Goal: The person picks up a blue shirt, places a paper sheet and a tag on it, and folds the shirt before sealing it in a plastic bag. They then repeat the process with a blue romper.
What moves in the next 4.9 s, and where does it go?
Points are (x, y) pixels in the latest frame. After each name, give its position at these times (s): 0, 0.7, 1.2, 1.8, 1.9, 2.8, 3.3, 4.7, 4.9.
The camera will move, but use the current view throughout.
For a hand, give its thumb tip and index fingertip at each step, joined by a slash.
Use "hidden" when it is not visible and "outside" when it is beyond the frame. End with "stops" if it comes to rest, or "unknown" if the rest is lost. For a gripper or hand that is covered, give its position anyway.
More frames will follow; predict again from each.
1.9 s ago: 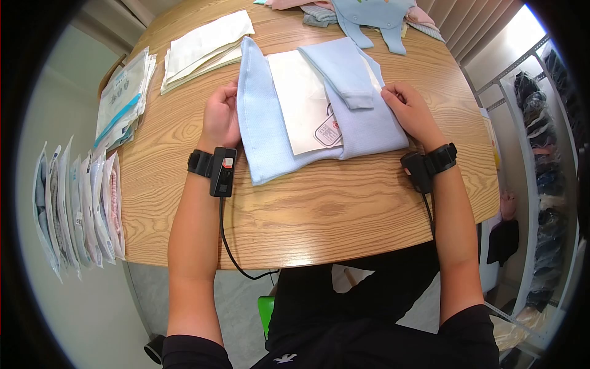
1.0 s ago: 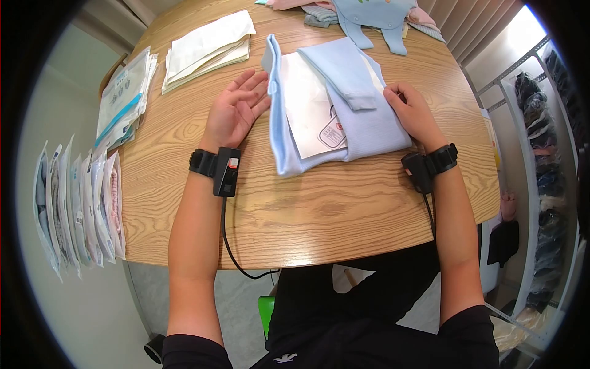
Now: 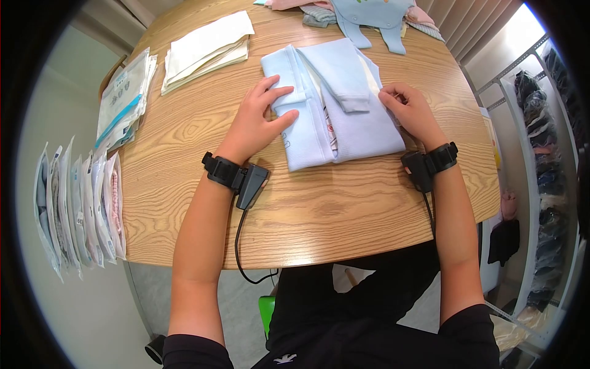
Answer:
left hand: (292, 115)/(290, 91) (294, 114)/(288, 91) (282, 100)/(268, 84) (281, 103)/(268, 83) (282, 102)/(266, 85) (292, 100)/(305, 95) (295, 106)/(297, 93) (292, 106)/(305, 89) (296, 108)/(303, 89)
right hand: (381, 96)/(381, 98) (377, 99)/(375, 88) (378, 96)/(376, 89) (378, 99)/(376, 91) (379, 99)/(376, 90) (376, 102)/(372, 95) (405, 77)/(390, 71) (388, 90)/(368, 90) (381, 95)/(367, 99)

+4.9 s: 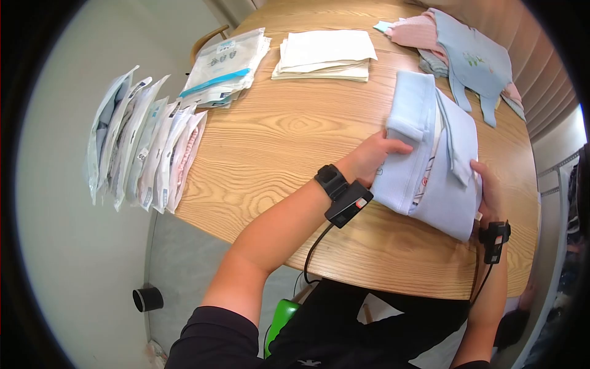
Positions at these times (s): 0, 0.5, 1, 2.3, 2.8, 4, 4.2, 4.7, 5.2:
light blue shirt: (430, 157) (432, 153) (434, 154) (438, 159) (437, 158) (446, 142) (446, 142) (445, 142) (463, 148)
clear plastic bag with blue strip: (224, 65) (224, 65) (224, 65) (224, 65) (224, 65) (224, 65) (224, 65) (226, 58) (275, 20)
left hand: (411, 148)/(417, 133) (411, 153)/(411, 131) (415, 156)/(416, 127) (418, 153)/(415, 133) (406, 128)/(417, 137) (270, 77)/(273, 70) (242, 78)/(244, 66) (232, 61)/(235, 55) (196, 45)/(179, 38)
right hand: (473, 162)/(458, 159) (475, 162)/(461, 155) (466, 167)/(463, 152) (457, 178)/(460, 157) (458, 175)/(459, 159) (461, 165)/(449, 153) (462, 168)/(453, 154) (465, 170)/(453, 158) (476, 173)/(464, 159)

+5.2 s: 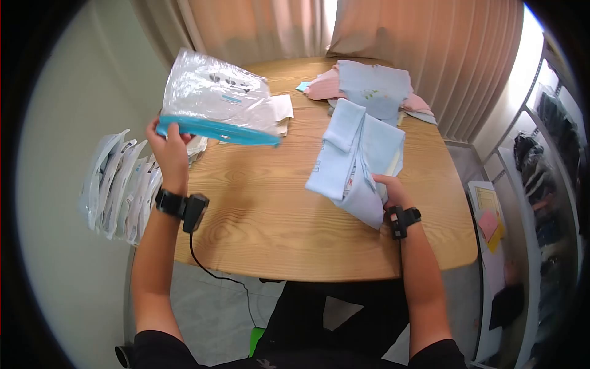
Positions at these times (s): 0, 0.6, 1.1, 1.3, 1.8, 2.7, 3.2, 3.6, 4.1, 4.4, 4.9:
light blue shirt: (358, 161) (412, 256) (355, 309) (355, 301) (371, 281) (351, 285) (341, 297) (338, 296) (333, 290) (333, 271) hidden
clear plastic bag with blue strip: (219, 100) (311, 212) (330, 218) (329, 217) (317, 227) (314, 234) (307, 236) (303, 243) (303, 253) (334, 269) (389, 207)
left hand: (175, 122)/(164, 115) (269, 253)/(266, 251) (292, 260)/(303, 248) (296, 268)/(313, 251) (299, 291)/(311, 282) (279, 287)/(270, 267) (333, 318)/(332, 293) (338, 320)/(338, 295) (335, 313)/(333, 296) (340, 333)/(346, 326) (331, 324)/(336, 320)
right hand: (371, 175)/(364, 170) (423, 278)/(423, 263) (370, 331)/(370, 311) (371, 322)/(372, 303) (382, 297)/(381, 284) (360, 305)/(361, 292) (353, 313)/(351, 299) (339, 314)/(342, 298) (332, 301)/(333, 288) (335, 298)/(331, 281) (386, 260)/(403, 237)

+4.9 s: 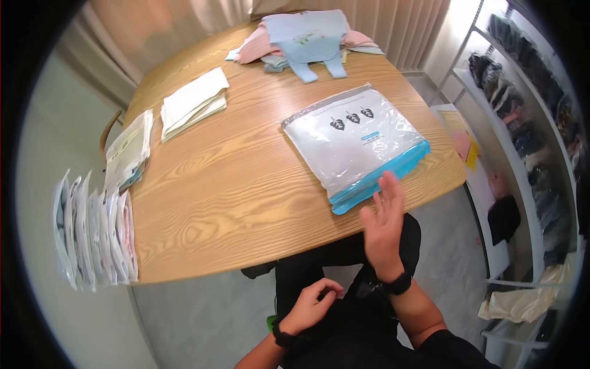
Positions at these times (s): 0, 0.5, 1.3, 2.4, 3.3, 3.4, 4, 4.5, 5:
clear plastic bag with blue strip: (357, 146) (365, 135) (408, 122) stops
light blue romper: (308, 39) (308, 39) (308, 39) (283, 66) (335, 352) (257, 290) (280, 224) (285, 225) (275, 209)
pink pants: hidden hidden hidden (275, 17) (288, 251) (333, 306) (328, 289) (407, 290) (363, 19)
left hand: (337, 291)/(340, 285) (275, 160)/(257, 184) (241, 142)/(258, 157) (266, 159)/(265, 138) (263, 345)/(245, 362) (223, 237)/(211, 211) (237, 211)/(232, 189) (238, 214)/(232, 193) (240, 218)/(236, 203)
right hand: (372, 206)/(383, 175) (362, 158)/(374, 127) (307, 86)/(324, 73) (281, 147)/(282, 151) (338, 271)/(373, 230) (327, 259)/(351, 223) (340, 295)/(328, 274) (430, 271)/(428, 244) unknown

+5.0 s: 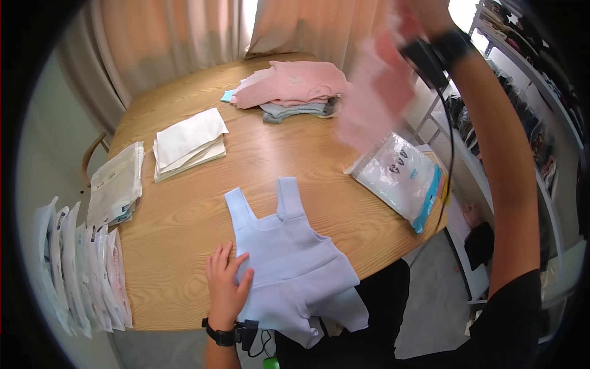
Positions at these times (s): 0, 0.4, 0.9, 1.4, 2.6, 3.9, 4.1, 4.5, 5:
light blue romper: (290, 266) (280, 264) (293, 264) (279, 239) (293, 259) (268, 276) (266, 285) (262, 279) (275, 275)
pink pants: (378, 88) (312, 127) stops
left hand: (251, 272)/(245, 258) (249, 274)/(245, 261) (264, 301)/(249, 277) (258, 301)/(244, 286) (265, 314)/(255, 291) (274, 312)/(264, 287) (236, 316)/(221, 284) (261, 316)/(253, 300) (258, 321)/(258, 311)
right hand: outside (319, 200)/(308, 174) (303, 281)/(293, 251) (270, 199)/(270, 174) (340, 287)/(338, 262) (298, 332)/(277, 322) (304, 321)/(289, 313) (297, 307)/(291, 286) (328, 311)/(317, 286)

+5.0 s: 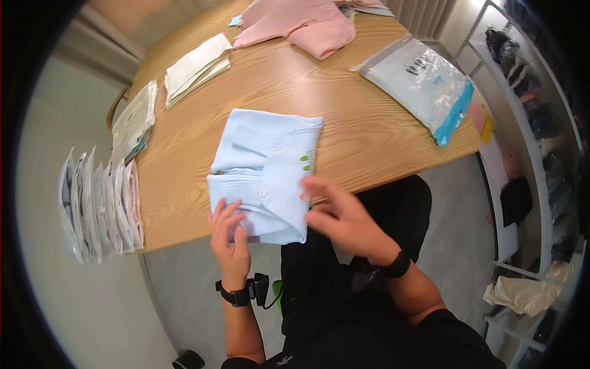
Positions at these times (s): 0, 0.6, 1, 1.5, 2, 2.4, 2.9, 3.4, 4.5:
clear plastic bag with blue strip: (419, 87) (419, 87) (422, 83) (387, 108) (350, 122) (319, 104) stops
light blue romper: (265, 177) (248, 182) (247, 181) (257, 203) (257, 217) (250, 230) (269, 239) (261, 242) (312, 223)
left hand: (243, 228)/(244, 216) (224, 247)/(238, 228) (237, 237)/(239, 226) (228, 256)/(235, 243) (235, 258)/(223, 237) (225, 269)/(216, 245) (237, 274)/(234, 248) (205, 280)/(217, 254) (324, 275)/(287, 232)
right hand: (307, 219)/(301, 187) (289, 258)/(267, 225) (435, 131)/(446, 107) (394, 134)/(407, 106) (359, 149)/(365, 114) (342, 140)/(341, 117) (330, 225)/(307, 227) (344, 214)/(308, 212) (347, 244)/(316, 222)

